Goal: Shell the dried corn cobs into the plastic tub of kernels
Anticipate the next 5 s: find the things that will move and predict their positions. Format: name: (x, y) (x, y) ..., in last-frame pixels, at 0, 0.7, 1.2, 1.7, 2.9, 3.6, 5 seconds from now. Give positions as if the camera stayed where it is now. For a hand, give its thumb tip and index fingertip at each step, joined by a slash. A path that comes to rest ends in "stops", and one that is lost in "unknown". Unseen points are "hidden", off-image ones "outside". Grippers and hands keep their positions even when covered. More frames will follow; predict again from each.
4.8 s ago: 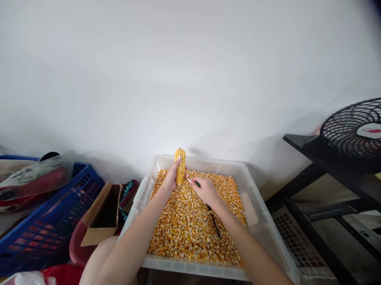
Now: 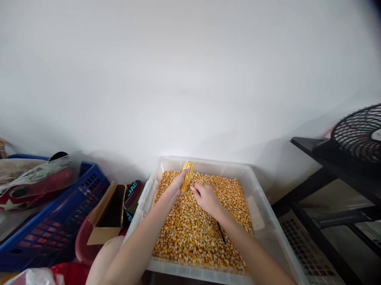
dried yellow corn cob: (187, 177) (189, 180) (191, 175) (181, 171) (195, 177) (195, 184) (195, 181)
left hand: (189, 167)/(192, 176) (192, 169)/(197, 176) (196, 170)/(197, 173) (183, 162)/(187, 167) (202, 176)/(202, 178) (200, 187)/(199, 188) (201, 179)/(199, 180)
right hand: (194, 189)/(193, 194) (193, 188)/(194, 195) (193, 189)/(194, 196) (195, 186)/(196, 194) (196, 190)/(196, 197) (193, 195)/(196, 202) (197, 191)/(198, 197)

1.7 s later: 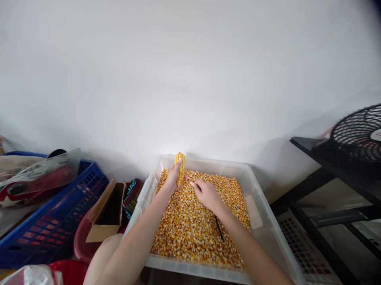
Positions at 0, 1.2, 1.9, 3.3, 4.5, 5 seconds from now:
dried yellow corn cob: (180, 169) (194, 175) (194, 183) (194, 179) (192, 179) (193, 183)
left hand: (183, 161)/(186, 166) (201, 175)/(201, 177) (199, 186)/(198, 187) (200, 178)/(198, 179) (198, 173)/(198, 179) (200, 179)/(198, 185)
right hand: (194, 185)/(195, 192) (195, 188)/(195, 195) (192, 194)/(195, 200) (196, 189)/(197, 196) (199, 184)/(199, 191) (199, 187)/(201, 195)

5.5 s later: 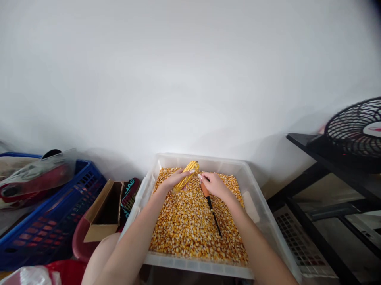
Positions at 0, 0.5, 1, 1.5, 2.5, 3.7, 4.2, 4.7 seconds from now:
dried yellow corn cob: (186, 175) (189, 175) (188, 175) (188, 176) (194, 175) (193, 178) (188, 177) (194, 179)
small green-handled screwdriver: (202, 176) (204, 175) (205, 176) (207, 174) (209, 177) (211, 175) (206, 176) (207, 178)
left hand: (193, 172)/(193, 176) (196, 179)/(195, 176) (195, 182)/(196, 177) (195, 180)/(195, 178) (199, 182)/(198, 173) (200, 176)/(201, 176) (188, 161)/(193, 169) (199, 168)/(200, 166)
right hand: (200, 176)/(201, 184) (202, 174)/(202, 180) (203, 176)/(203, 183) (205, 175)/(209, 182) (207, 173)/(205, 173) (212, 167)/(207, 172) (204, 175)/(203, 179) (201, 167)/(194, 170)

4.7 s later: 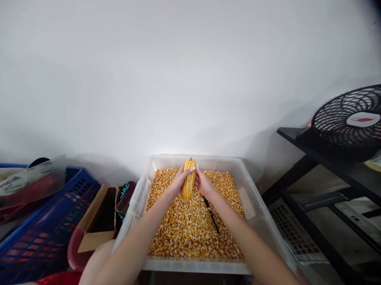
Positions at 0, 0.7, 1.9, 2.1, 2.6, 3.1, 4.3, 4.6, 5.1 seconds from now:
dried yellow corn cob: (189, 179) (187, 180) (178, 175) (178, 175) (179, 177) (178, 177) (169, 174) stops
small green-handled screwdriver: (202, 177) (204, 181) (205, 186) (205, 185) (204, 184) (206, 185) (187, 181) stops
left hand: (193, 168)/(195, 166) (188, 165)/(190, 168) (168, 160)/(179, 166) (168, 160)/(179, 166) (168, 161)/(178, 165) (169, 160)/(178, 166) (163, 160)/(167, 164) stops
right hand: (196, 167)/(189, 170) (191, 183)/(186, 171) (182, 184)/(182, 174) (182, 184)/(182, 173) (181, 184)/(182, 175) (181, 181)/(180, 174) (189, 182)/(188, 183) (188, 182)/(189, 185) (188, 183)/(189, 186)

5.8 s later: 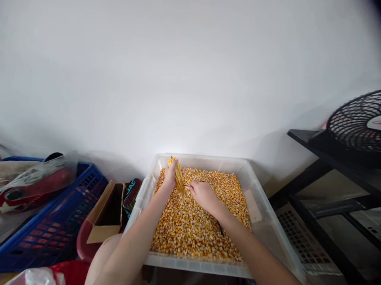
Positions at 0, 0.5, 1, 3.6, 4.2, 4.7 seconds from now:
small green-handled screwdriver: (188, 187) (192, 188) (189, 186) (189, 193) (188, 193) (186, 196)
left hand: (177, 159)/(178, 163) (190, 165)/(185, 166) (170, 157)/(175, 163) (172, 165)/(178, 169) (173, 165)/(179, 170) unknown
right hand: (189, 187)/(191, 190) (192, 188)/(195, 192) (192, 186)/(194, 190) (190, 193)/(193, 197) (189, 194)/(192, 198) (187, 197)/(190, 200)

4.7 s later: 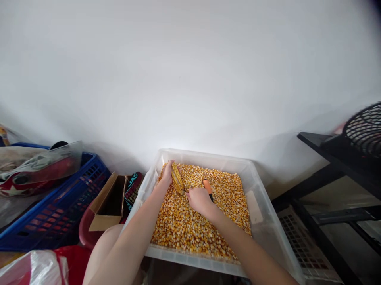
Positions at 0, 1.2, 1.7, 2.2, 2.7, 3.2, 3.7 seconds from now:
right hand: (188, 193)/(191, 196) (187, 193)/(190, 196) (187, 203)/(186, 199) (188, 198)/(186, 198) (187, 194)/(189, 197) stops

